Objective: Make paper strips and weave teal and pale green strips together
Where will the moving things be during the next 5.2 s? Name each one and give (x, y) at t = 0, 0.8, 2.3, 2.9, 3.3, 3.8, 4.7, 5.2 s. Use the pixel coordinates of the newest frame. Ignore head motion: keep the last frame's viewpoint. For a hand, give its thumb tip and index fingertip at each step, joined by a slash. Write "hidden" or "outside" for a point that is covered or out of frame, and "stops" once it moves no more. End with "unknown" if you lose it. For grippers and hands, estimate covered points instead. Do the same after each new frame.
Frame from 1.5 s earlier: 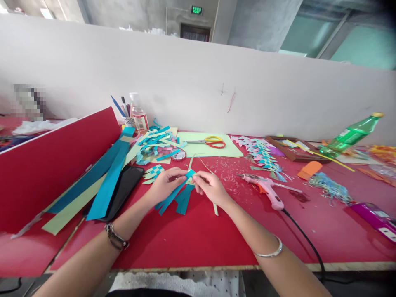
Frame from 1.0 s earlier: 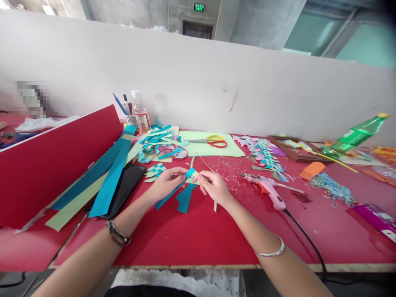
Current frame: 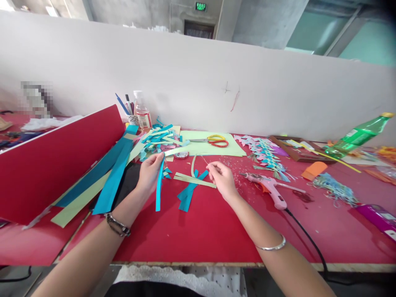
folded teal paper strip: (192, 186) (192, 186) (203, 173) (210, 182) (211, 187) (208, 190) (199, 183) (199, 183)
left hand: (166, 154)/(167, 160) (171, 159)/(173, 160) (159, 154)/(163, 155) (167, 161)/(160, 167) (166, 160)/(161, 167) (162, 155)/(158, 164) stops
right hand: (209, 166)/(207, 169) (206, 179)/(201, 176) (217, 155)/(217, 160) (211, 161)/(211, 168) (209, 161)/(204, 163) (200, 170)/(197, 173) (203, 167)/(196, 171) (203, 167)/(194, 171)

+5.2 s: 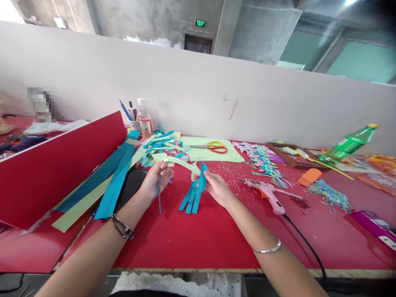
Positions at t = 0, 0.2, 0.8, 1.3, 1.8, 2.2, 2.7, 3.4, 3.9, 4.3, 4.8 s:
interlocked pale green and teal paper strips: (166, 162) (165, 162) (165, 162) (170, 164) (175, 166) (175, 166) (176, 166) (181, 169) (184, 172) (186, 173) (186, 175)
folded teal paper strip: (200, 188) (200, 188) (200, 188) (201, 187) (207, 186) (209, 187) (208, 185) (211, 184) (207, 184) (206, 189) (203, 197)
left hand: (165, 159)/(162, 169) (165, 160)/(161, 168) (167, 161)/(163, 169) (170, 162)/(171, 165) (173, 165)/(177, 167) (173, 165)/(176, 166) (175, 165)/(177, 168) (179, 169)/(180, 174) (182, 172)/(182, 174) (185, 173)/(186, 176) (186, 174)/(187, 178)
right hand: (205, 172)/(196, 176) (205, 171)/(195, 175) (205, 172)/(195, 173) (206, 171)/(197, 174) (209, 169)/(205, 176) (206, 170)/(201, 173) (204, 173)/(199, 172) (208, 169)/(203, 174) (203, 171)/(197, 176) (198, 177)/(192, 184) (194, 181)/(192, 187)

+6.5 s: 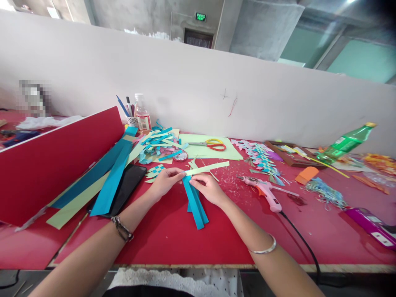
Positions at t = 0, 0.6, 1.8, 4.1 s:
interlocked pale green and teal paper strips: (187, 175) (188, 177) (186, 176) (164, 161)
folded teal paper strip: (199, 200) (197, 204) (204, 197) (184, 184)
left hand: (186, 173)/(187, 178) (189, 176)/(188, 180) (187, 174)/(186, 178) (166, 158)/(166, 162)
right hand: (190, 181)/(188, 185) (191, 177)/(188, 180) (189, 180)/(189, 184) (206, 189)/(193, 176)

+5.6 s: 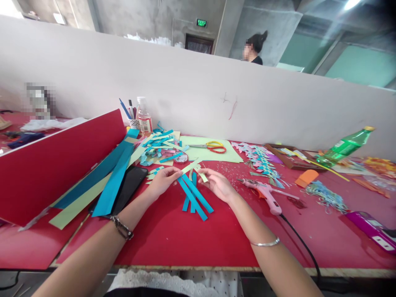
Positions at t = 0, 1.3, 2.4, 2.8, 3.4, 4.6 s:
interlocked pale green and teal paper strips: (181, 173) (175, 166) (172, 166) (185, 177) (181, 172) (182, 173)
folded teal paper strip: (198, 193) (197, 187) (192, 194) (197, 204) (197, 192) (198, 197)
folded teal paper strip: (190, 197) (190, 197) (203, 179) (203, 184) (213, 171) (221, 167)
folded pale green paper strip: (202, 175) (222, 164) (243, 196) stops
left hand: (184, 172)/(182, 177) (177, 165)/(177, 168) (175, 166)/(175, 168) (186, 176)/(184, 180) (182, 171)/(181, 176) (184, 173)/(180, 178)
right hand: (205, 176)/(200, 172) (222, 165)/(227, 172) (201, 173)/(199, 171) (200, 175)/(198, 175) (222, 162)/(217, 167) (222, 162)/(220, 166)

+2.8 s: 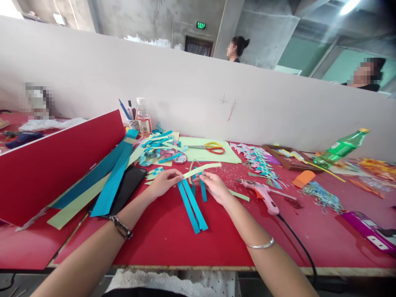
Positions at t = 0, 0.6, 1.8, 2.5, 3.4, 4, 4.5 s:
folded teal paper strip: (195, 205) (195, 192) (197, 197) (196, 195) stops
folded teal paper strip: (202, 184) (211, 171) (219, 168) (207, 174) (201, 174) (206, 176) (193, 178)
right hand: (198, 175)/(197, 175) (220, 162)/(215, 168) (221, 162)/(218, 166) (206, 171)/(205, 175) (202, 171)/(202, 178) (206, 168)/(204, 174) (196, 177)/(195, 182)

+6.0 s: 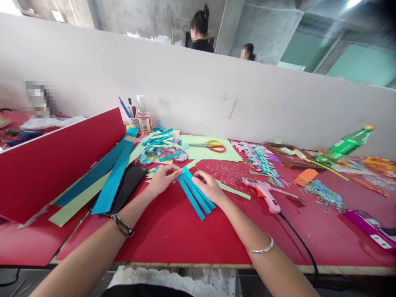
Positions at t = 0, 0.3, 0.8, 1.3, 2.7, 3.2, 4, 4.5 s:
interlocked pale green and teal paper strips: (182, 172) (184, 175) (185, 176) (186, 178) (186, 178) (188, 179) stops
folded teal paper strip: (197, 195) (199, 198) (200, 199) (202, 199) (202, 201) (205, 202) stops
folded teal paper strip: (202, 191) (203, 196) (204, 197) (207, 197) (206, 200) (210, 201) stops
left hand: (183, 170)/(182, 175) (184, 172)/(183, 178) (186, 174)/(184, 179) (187, 177)/(184, 180) (187, 177)/(185, 181) (190, 181)/(188, 183) (191, 181)/(187, 192) (189, 182)/(184, 191)
right hand: (193, 178)/(192, 181) (193, 177)/(191, 181) (190, 179)/(188, 183) (191, 179)/(190, 187) (191, 182)/(194, 192) (193, 175)/(192, 179) (195, 175)/(194, 180) (191, 178)/(190, 182)

